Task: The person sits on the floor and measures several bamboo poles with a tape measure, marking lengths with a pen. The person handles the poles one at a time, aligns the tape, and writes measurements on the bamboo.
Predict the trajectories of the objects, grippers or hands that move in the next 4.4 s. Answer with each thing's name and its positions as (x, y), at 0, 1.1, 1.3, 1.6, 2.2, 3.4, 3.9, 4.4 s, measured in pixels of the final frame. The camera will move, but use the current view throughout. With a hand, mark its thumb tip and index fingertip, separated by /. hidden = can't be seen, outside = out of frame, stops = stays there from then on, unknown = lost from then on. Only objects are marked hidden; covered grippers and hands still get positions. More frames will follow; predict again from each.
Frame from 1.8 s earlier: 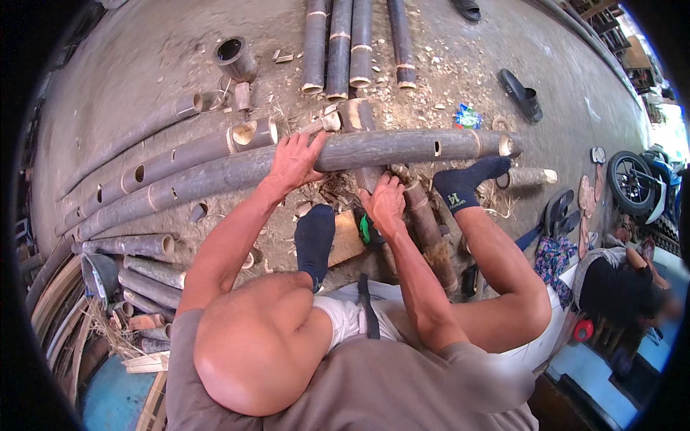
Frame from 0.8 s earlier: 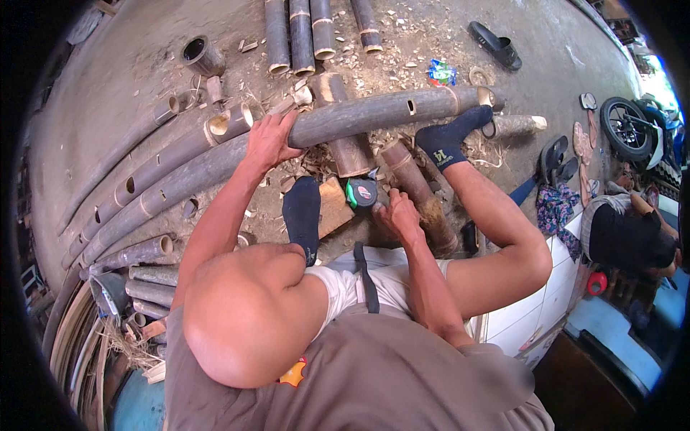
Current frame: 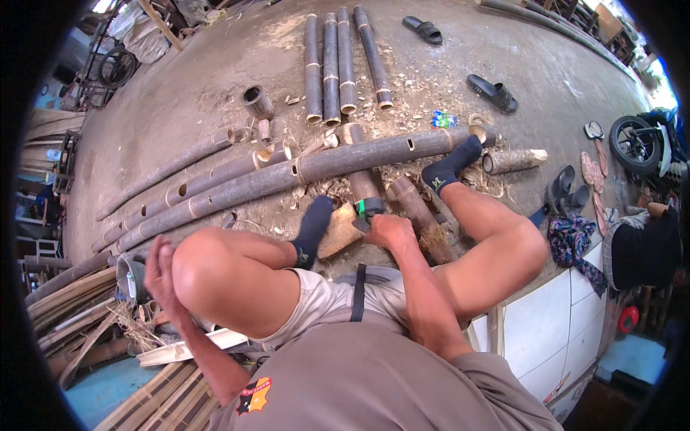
long notched bamboo pole: (296, 171) (292, 165) (291, 159) stops
wide-bladed chisel with wooden handle: (375, 228) (385, 211) (378, 202) (372, 189) (366, 186) (351, 230) (350, 231) (351, 224)
short dark bamboo pole: (313, 67) (313, 67) (313, 67) (313, 67) (313, 67) (305, 65) (297, 62) (303, 76)
left hand: (157, 248)/(155, 236) (334, 187)/(331, 154) (342, 179)/(332, 154) (351, 162)/(336, 157) (352, 163)/(336, 158) (324, 120)/(306, 112) (318, 107)/(323, 117) (331, 129)/(335, 136)
right hand: (365, 237)/(375, 230) (380, 191)/(379, 202) (372, 183)/(374, 194) (363, 172)/(368, 179) (358, 176)/(366, 182) (353, 234)/(349, 216) (348, 236)/(347, 215) (355, 226)/(350, 212)

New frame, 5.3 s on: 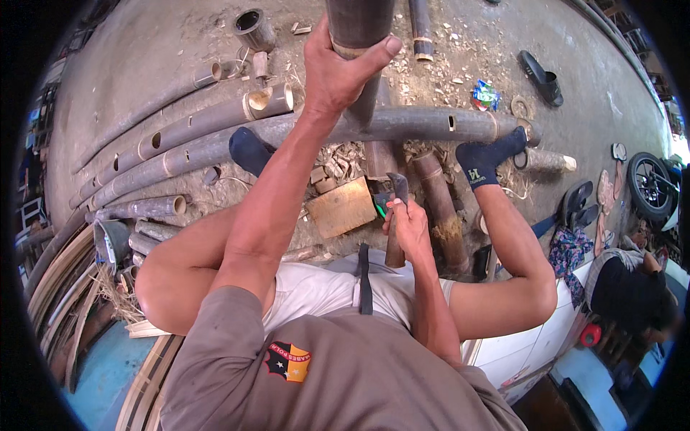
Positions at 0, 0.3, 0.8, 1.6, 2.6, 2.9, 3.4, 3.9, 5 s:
wide-bladed chisel with wooden handle: (397, 221) (400, 210) (402, 208) (394, 172) (400, 215) (402, 203) (409, 195) (394, 133) (229, 22)
short dark bamboo pole: (360, 38) (381, 48) (392, 47) (393, 45) (310, 30) (306, 25) stops
thick frayed bamboo mallet: (442, 210) (442, 210) (442, 210) (442, 210) (442, 210) (442, 210) (442, 210) (442, 210) (504, 180)
left hand: (387, 40)/(365, 27) (413, 11)/(388, 4) (427, 46)/(396, 23) (426, 68)/(397, 33) (325, 45)/(307, 49) (318, 53)/(296, 48) (404, 157)/(403, 116) (420, 148)/(407, 123) (239, 4)/(231, 11)
right hand: (397, 202)/(388, 207) (401, 191)/(396, 202) (404, 188)/(397, 199) (388, 154)/(395, 157) (395, 212)/(401, 201) (396, 213)/(405, 192) (409, 208)/(415, 186) (440, 177)/(463, 143) (515, 185)/(477, 170)

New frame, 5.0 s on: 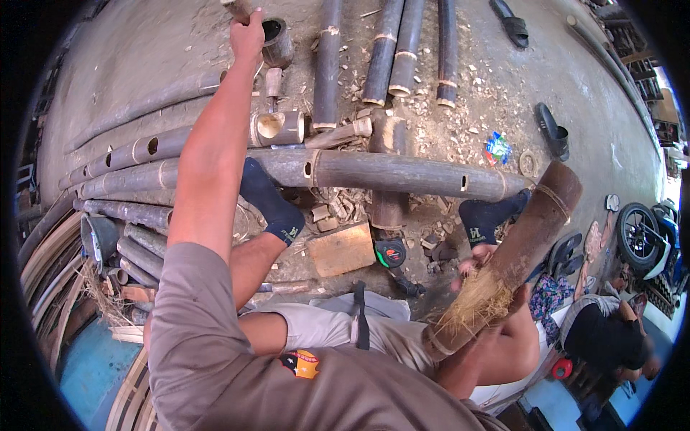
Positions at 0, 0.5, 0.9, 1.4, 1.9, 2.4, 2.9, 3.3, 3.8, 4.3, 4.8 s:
wide-bladed chisel with wooden handle: (246, 27) (438, 166) (457, 208) (451, 198) (449, 190) (449, 189) (441, 189) (442, 189) (437, 121) (318, 92) (256, 111)
thick frayed bamboo mallet: (507, 264) (489, 289) (545, 307) (528, 276) (573, 279) (594, 331) (480, 242) (480, 246) (521, 246) (469, 218) (469, 210)
left hand: (261, 9)/(250, 14) (445, 170)/(439, 139) (464, 211)/(464, 188) (460, 203)/(456, 183) (456, 197)/(455, 178) (454, 194)/(450, 177) (444, 198)/(441, 184) (445, 191)/(441, 177) (458, 108)/(433, 101) (336, 95)/(326, 73) (313, 101)/(312, 80)
right hand: (516, 272)/(483, 248) (513, 302)/(480, 264) (518, 336)/(506, 294) (501, 314)/(515, 284) (532, 285)/(547, 276) (543, 291)/(547, 279) (508, 267)/(514, 255) (472, 267)/(481, 248) (479, 277)/(498, 259) (441, 261)/(476, 232) (442, 248)/(466, 226)

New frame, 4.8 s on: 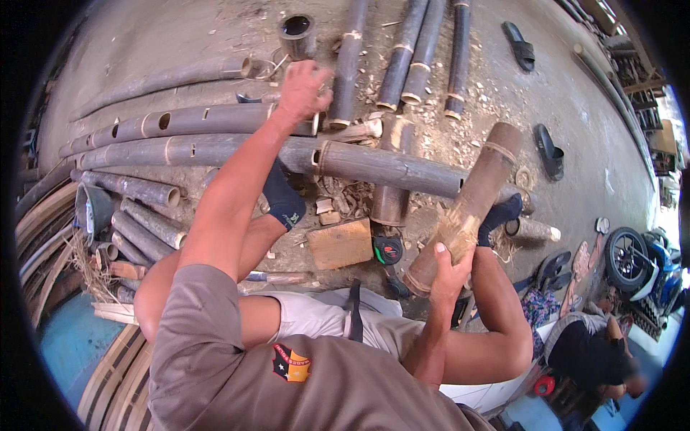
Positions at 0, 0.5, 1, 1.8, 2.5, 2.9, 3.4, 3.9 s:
thick frayed bamboo mallet: (467, 210) (471, 213) (466, 211) (459, 206) (477, 210) (460, 217) (444, 218) (437, 213)
gouge chisel with pale wooden handle: (354, 133) (354, 128) (329, 27) (261, 0) (273, 6) (326, 139) (327, 154) (322, 155)
left hand: (326, 98)/(327, 78) (348, 138)/(348, 119) (330, 20)/(330, 24) outside outside (341, 116)/(334, 118) (343, 135)/(335, 134) (346, 139)/(338, 139)
right hand: (439, 246)/(462, 227) (440, 251)/(469, 230) (439, 246)/(468, 225) (436, 242)/(462, 221) (437, 249)/(466, 231) (429, 255)/(448, 233) (418, 255)/(441, 231) (411, 253)/(441, 223)

